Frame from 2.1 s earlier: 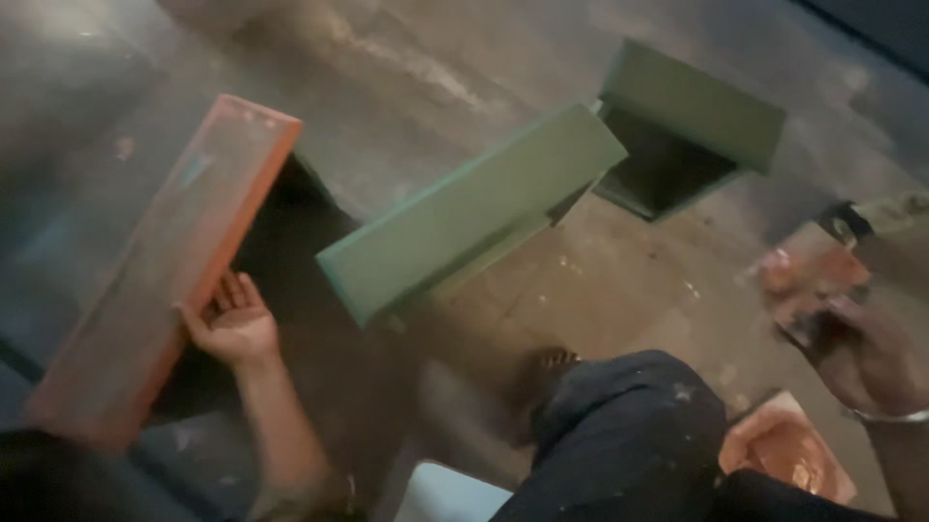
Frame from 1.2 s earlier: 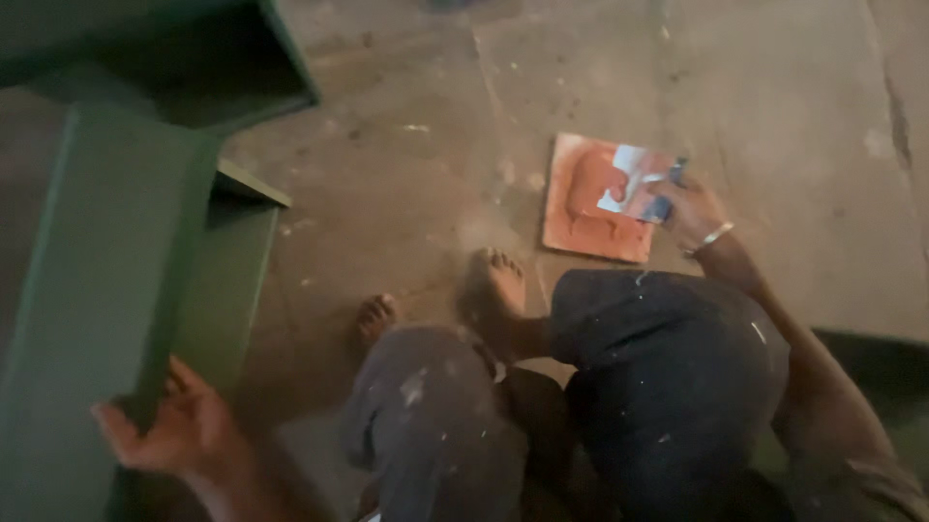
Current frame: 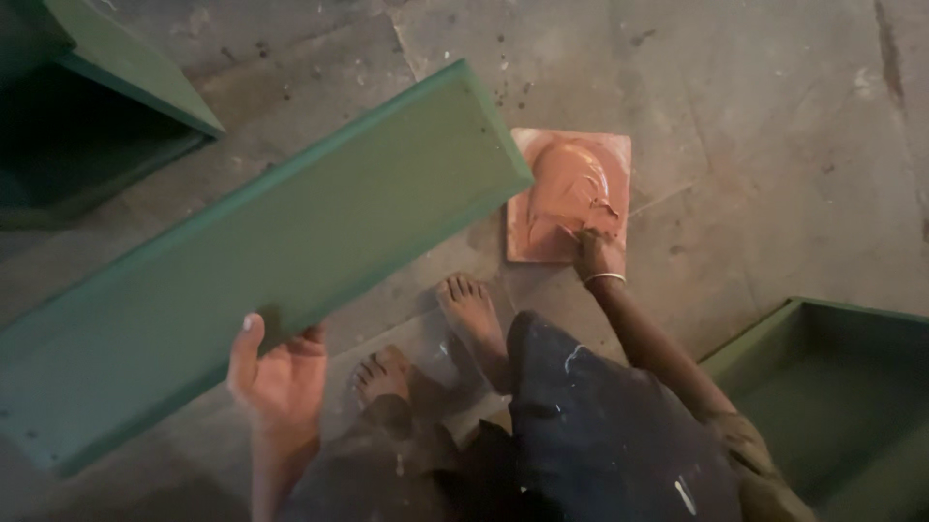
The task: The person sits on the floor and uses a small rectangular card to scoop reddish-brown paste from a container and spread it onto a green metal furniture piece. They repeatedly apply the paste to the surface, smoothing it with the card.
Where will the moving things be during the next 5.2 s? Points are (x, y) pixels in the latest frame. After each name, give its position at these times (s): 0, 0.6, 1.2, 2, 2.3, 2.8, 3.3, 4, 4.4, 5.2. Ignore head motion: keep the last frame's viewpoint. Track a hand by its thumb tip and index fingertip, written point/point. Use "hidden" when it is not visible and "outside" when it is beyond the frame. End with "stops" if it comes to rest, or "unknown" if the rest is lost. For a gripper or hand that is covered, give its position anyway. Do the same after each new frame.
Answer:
long green drawer: (261, 268) (266, 264) (275, 242) (265, 259) (273, 288) (272, 277) (268, 307) (269, 309) (269, 316) (259, 311)
small rectangular scraper card: (592, 235) (558, 222) (560, 219) (550, 233) (623, 188) (480, 232) (504, 281) (500, 223) (503, 212) (526, 269)
left hand: (261, 321)/(256, 290) (381, 331)/(401, 306) (323, 277)/(341, 259) (286, 284)/(313, 262) (295, 307)/(327, 294) (329, 321)/(358, 346) (377, 256)/(340, 210) (384, 265)/(346, 220) (382, 267)/(354, 224) (373, 261)/(352, 229)
right hand: (563, 245)/(566, 245) (556, 234)/(554, 221) (554, 236)/(546, 225) (546, 247)/(546, 241) (636, 209)/(632, 183) (509, 248)/(473, 231) (524, 297)/(512, 273) (553, 251)/(522, 228) (543, 228)/(510, 211) (559, 279)/(517, 263)

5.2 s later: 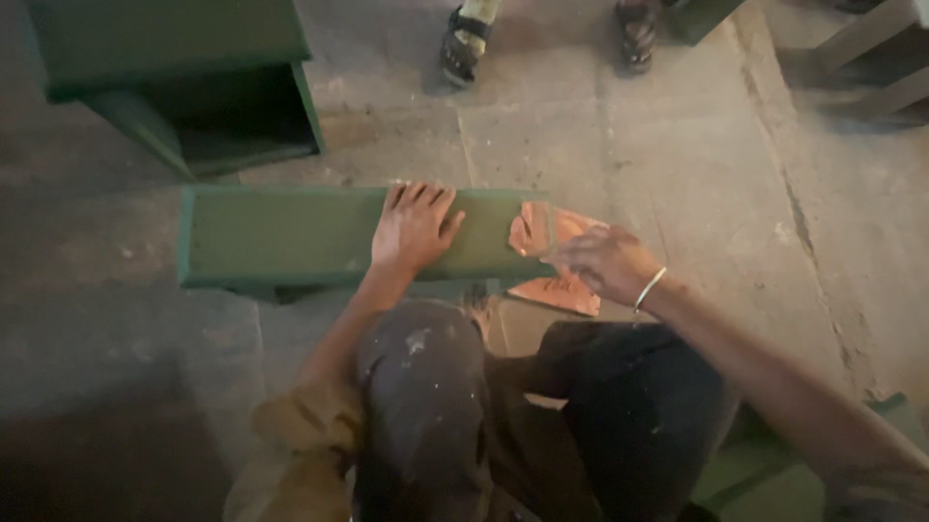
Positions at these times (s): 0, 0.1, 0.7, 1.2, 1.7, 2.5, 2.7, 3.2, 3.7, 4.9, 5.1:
long green drawer: (367, 235) (370, 241) (374, 239) (372, 237) (372, 238) (400, 229) (394, 237) (358, 237) (353, 234) (341, 247) (343, 247)
small rectangular scraper card: (555, 252) (554, 228) (551, 222) (550, 209) (552, 254) (275, 231) (238, 229) (263, 197) (220, 200) (217, 225) (251, 230)
left hand: (458, 217)/(449, 193) (458, 218)/(449, 193) (458, 214)/(450, 190) (460, 215)/(452, 191) (454, 215)/(445, 192) (168, 238)/(171, 228) (171, 272)/(205, 261) (142, 272)/(188, 256) (132, 277)/(181, 258) (138, 271)/(176, 256) (136, 276)/(172, 259)
right hand: (577, 263)/(550, 246) (580, 249)/(557, 235) (563, 237)/(547, 224) (568, 211)/(549, 198) (567, 267)/(541, 253) (307, 237)/(277, 224) (271, 240)/(230, 222) (264, 212)/(254, 191) (228, 212)/(226, 204) (252, 226)/(210, 228) (280, 235)/(246, 238)

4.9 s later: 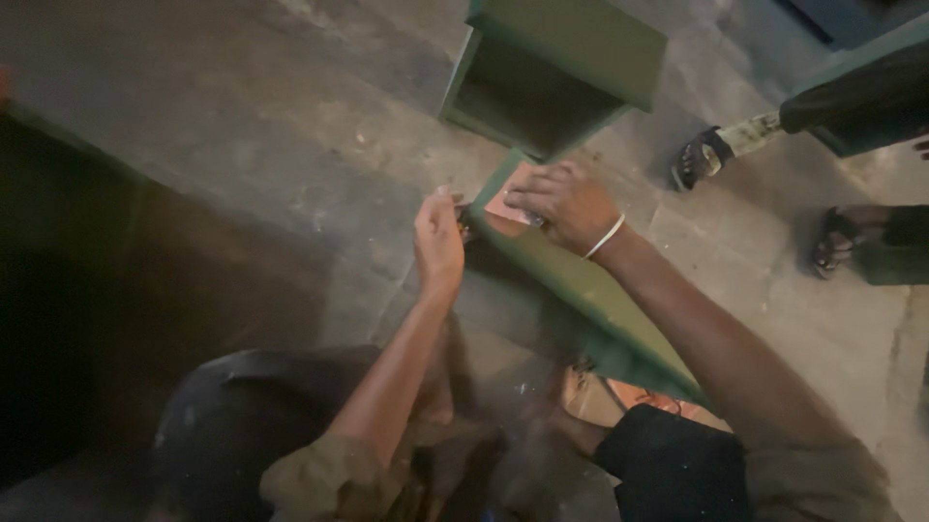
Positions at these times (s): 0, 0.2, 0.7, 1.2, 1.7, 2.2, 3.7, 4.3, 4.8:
small rectangular scraper card: (515, 197) (530, 216) (505, 201) (518, 186) (553, 205) (559, 230) (595, 264) (657, 337) (680, 332)
left hand: (443, 192)/(461, 194) (436, 193)/(455, 194) (432, 191)/(453, 194) (436, 189)/(455, 194) (437, 189)/(454, 194) (436, 188)/(453, 192) (497, 170)/(497, 169) (559, 211)/(562, 200) (571, 221)/(579, 222)
right hand: (537, 216)/(510, 197) (547, 236)/(523, 220) (533, 227)/(504, 205) (546, 206)/(514, 189) (575, 225)/(550, 203) (554, 248)/(550, 231) (590, 264)/(579, 267) (642, 355)/(639, 329) (681, 324)/(674, 342)

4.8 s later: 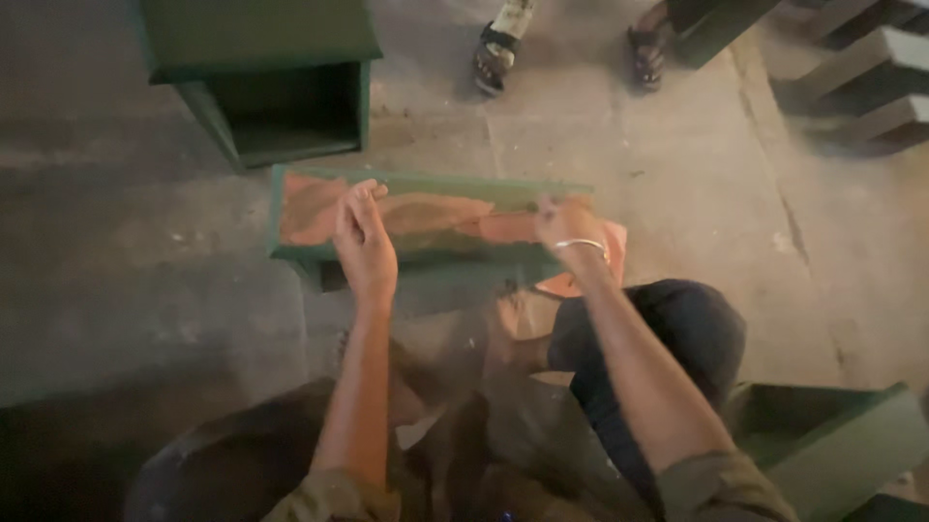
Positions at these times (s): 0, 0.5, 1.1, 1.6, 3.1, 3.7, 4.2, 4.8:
long green drawer: (436, 213) (455, 218) (452, 227) (443, 211) stops
small rectangular scraper card: (549, 212) (595, 180) (625, 273) (588, 275) (681, 207) (541, 285) (322, 278) (205, 253)
left hand: (355, 193)/(374, 188) (447, 172)/(463, 168) (605, 199)/(596, 188) (593, 192)/(586, 182) (602, 201)/(601, 192) (483, 297)/(503, 279) (278, 268)/(298, 243) (163, 276)/(168, 247)
right hand: (543, 205)/(552, 222) (576, 187)/(568, 181) (629, 285)/(621, 275) (586, 286)/(582, 283) (698, 215)/(692, 212) (657, 230)/(627, 177) (417, 275)/(339, 271) (300, 203)/(259, 174)

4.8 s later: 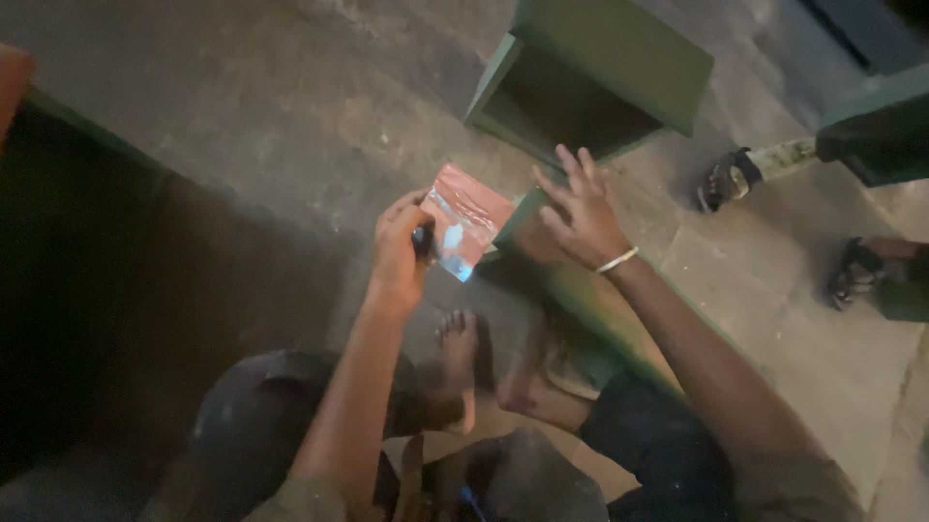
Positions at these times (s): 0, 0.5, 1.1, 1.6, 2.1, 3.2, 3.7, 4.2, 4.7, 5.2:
small rectangular scraper card: (464, 220) (474, 214) (452, 206) (449, 204) (490, 262) (473, 234) (493, 246) (634, 400) (747, 407) (747, 375)
left hand: (426, 214)/(444, 195) (430, 205)/(445, 185) (412, 204)/(427, 185) (412, 203)/(425, 184) (456, 236)/(476, 221) (436, 224)/(457, 203) (460, 227)/(476, 209) (643, 361)/(651, 369) (734, 371)/(738, 376) (735, 351)/(743, 348)
right hand: (540, 227)/(531, 184) (544, 254)/(530, 207) (547, 257)/(525, 211) (540, 248)/(524, 222) (538, 247)/(523, 208) (581, 212)/(567, 181) (608, 204)/(594, 150) (738, 455)/(747, 404) outside/(812, 489) (719, 411)/(737, 398)

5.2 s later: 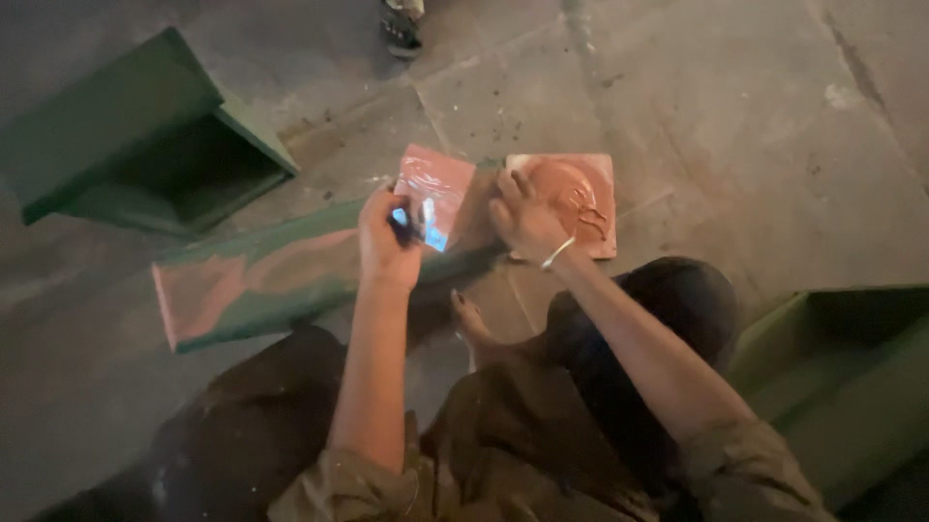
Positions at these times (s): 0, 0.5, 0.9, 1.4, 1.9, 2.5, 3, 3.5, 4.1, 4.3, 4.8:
small rectangular scraper card: (431, 196) (422, 191) (431, 198) (437, 198) (439, 212) (485, 272) (456, 267) (435, 274) (468, 303) (464, 304) (486, 292)
left hand: (396, 198)/(400, 188) (389, 193)/(394, 177) (396, 198)/(402, 182) (401, 202)/(408, 185) (404, 208)/(409, 197) (462, 255)/(486, 235) (422, 258)/(436, 238) (404, 267)/(410, 250) (445, 288)/(460, 272) (441, 288)/(458, 273) (460, 274)/(475, 261)
right hand: (498, 214)/(504, 185) (496, 240)/(506, 213) (508, 210)/(512, 192) (511, 227)/(511, 208) (507, 213)/(511, 200) (564, 273)/(520, 238) (538, 231)/(515, 198) (535, 226)/(493, 200) (552, 275)/(510, 260) (533, 215)/(490, 201) (534, 258)/(524, 230)

